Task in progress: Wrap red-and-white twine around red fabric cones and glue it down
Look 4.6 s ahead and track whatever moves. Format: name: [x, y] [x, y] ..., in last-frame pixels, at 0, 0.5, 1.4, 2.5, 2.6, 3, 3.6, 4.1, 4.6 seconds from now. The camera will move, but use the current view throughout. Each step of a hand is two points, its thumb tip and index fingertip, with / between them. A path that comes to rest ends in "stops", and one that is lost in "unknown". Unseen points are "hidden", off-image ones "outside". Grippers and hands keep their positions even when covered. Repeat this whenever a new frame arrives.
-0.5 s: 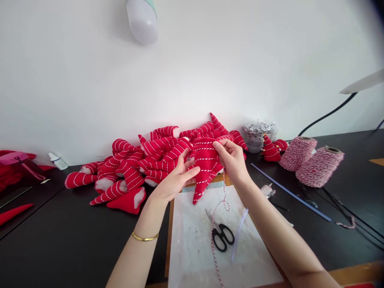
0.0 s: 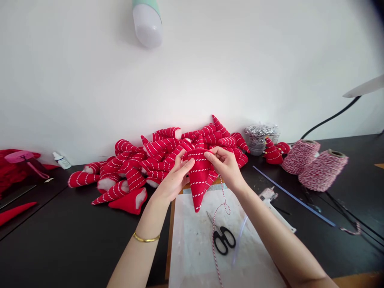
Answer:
red fabric cone wrapped in twine: [199, 174] [197, 180] [195, 177] [195, 185] [193, 184] [195, 181] [198, 187] [183, 172] [179, 173]
black-handled scissors: [221, 235] [221, 235] [221, 235] [221, 235] [221, 235] [221, 235] [221, 235] [221, 235] [229, 198]
red-and-white twine strand: [215, 214] [214, 215] [213, 216] [216, 217] [218, 217] [217, 218] [214, 220] [214, 268] [193, 259]
left hand: [193, 158]/[188, 148] [191, 156]/[195, 156] [194, 160]/[190, 157] [189, 156]/[195, 160] unknown
right hand: [205, 153]/[208, 160] [198, 160]/[202, 165] [204, 156]/[205, 160] [204, 157]/[200, 156] [205, 157]/[201, 156] [199, 163]/[199, 166] [196, 163]/[193, 162] [218, 219]/[222, 227] [224, 205]/[228, 207]

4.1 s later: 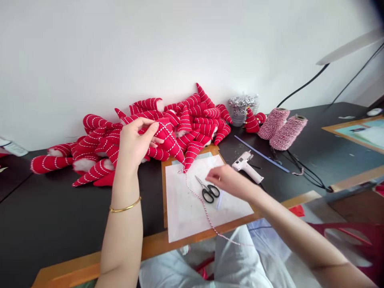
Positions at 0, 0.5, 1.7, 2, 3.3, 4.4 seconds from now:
red fabric cone wrapped in twine: [169, 141] [164, 140] [174, 148] [174, 148] [187, 174] [185, 175]
black-handled scissors: [208, 190] [213, 161] [188, 150] [188, 150] hidden hidden
red-and-white twine strand: [203, 206] [188, 201] [192, 196] [192, 195] [205, 211] [205, 211]
left hand: [159, 124]/[157, 126] [158, 123]/[156, 128] [173, 131]/[173, 134] [175, 132]/[174, 136] [181, 162]/[182, 161] [185, 165]/[182, 166]
right hand: [204, 178]/[208, 184] [209, 167]/[212, 169] [189, 145]/[184, 163] [189, 144]/[185, 161] [188, 161]/[181, 161] [186, 165]/[184, 166]

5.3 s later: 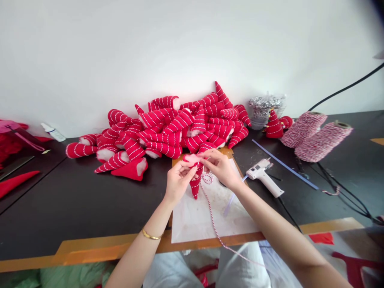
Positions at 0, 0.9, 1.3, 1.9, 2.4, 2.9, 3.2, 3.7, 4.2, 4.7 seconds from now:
white hot glue gun: [263, 174] [278, 168] [235, 180] [230, 178] [231, 178] [229, 180] [227, 178] [226, 175] [231, 150] [218, 157]
right hand: [201, 159]/[198, 155] [261, 169]/[256, 178] [223, 183]/[223, 194] [220, 181]/[221, 194] [219, 181]/[226, 201] [218, 183]/[220, 200] [216, 182]/[218, 195] [215, 179]/[217, 188] [216, 159]/[216, 157] [203, 165]/[207, 163]

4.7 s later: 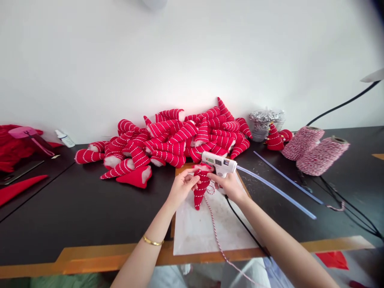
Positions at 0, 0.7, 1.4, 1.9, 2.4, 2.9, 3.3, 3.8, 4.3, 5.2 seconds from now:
red fabric cone wrapped in twine: [200, 185] [193, 185] [193, 189] [193, 189] [193, 189] [194, 190] [194, 191] [196, 193] [194, 185] [189, 187]
white hot glue gun: [221, 166] [212, 175] [209, 178] [210, 177] [210, 177] [210, 177] [211, 176] [210, 177] [219, 168] [218, 174]
left hand: [200, 176]/[198, 172] [185, 169]/[183, 173] [187, 170]/[186, 176] [188, 170]/[187, 176] [187, 170]/[186, 176] [188, 171]/[187, 176] [190, 172]/[189, 176] [190, 172]/[189, 178] [185, 171]/[181, 169] [190, 170]/[184, 163]
right hand: [206, 174]/[210, 172] [201, 180]/[205, 185] [199, 185]/[202, 185] [199, 184]/[204, 188] [200, 183]/[206, 188] [199, 183]/[206, 189] [200, 182]/[208, 190] [199, 183]/[204, 188] [209, 172]/[211, 179] [206, 176]/[209, 186]

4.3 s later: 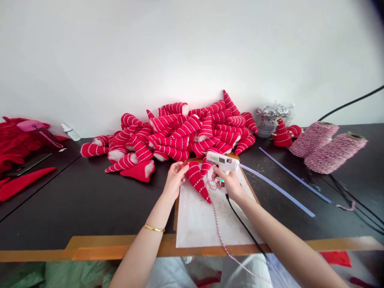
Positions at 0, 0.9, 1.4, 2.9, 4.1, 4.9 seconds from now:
red fabric cone wrapped in twine: [197, 180] [192, 182] [188, 186] [187, 193] [187, 192] [195, 199]
white hot glue gun: [223, 164] [222, 170] [215, 175] [212, 175] [214, 174] [224, 168]
left hand: [188, 166]/[184, 164] [194, 165]/[187, 158] [184, 164]/[186, 159] [183, 164]/[185, 165] [185, 165]/[186, 166] [204, 174]/[194, 173]
right hand: [213, 168]/[215, 175] [210, 172]/[212, 182] [203, 179]/[207, 188] [201, 180]/[204, 185] [203, 178]/[210, 191] [208, 172]/[210, 175]

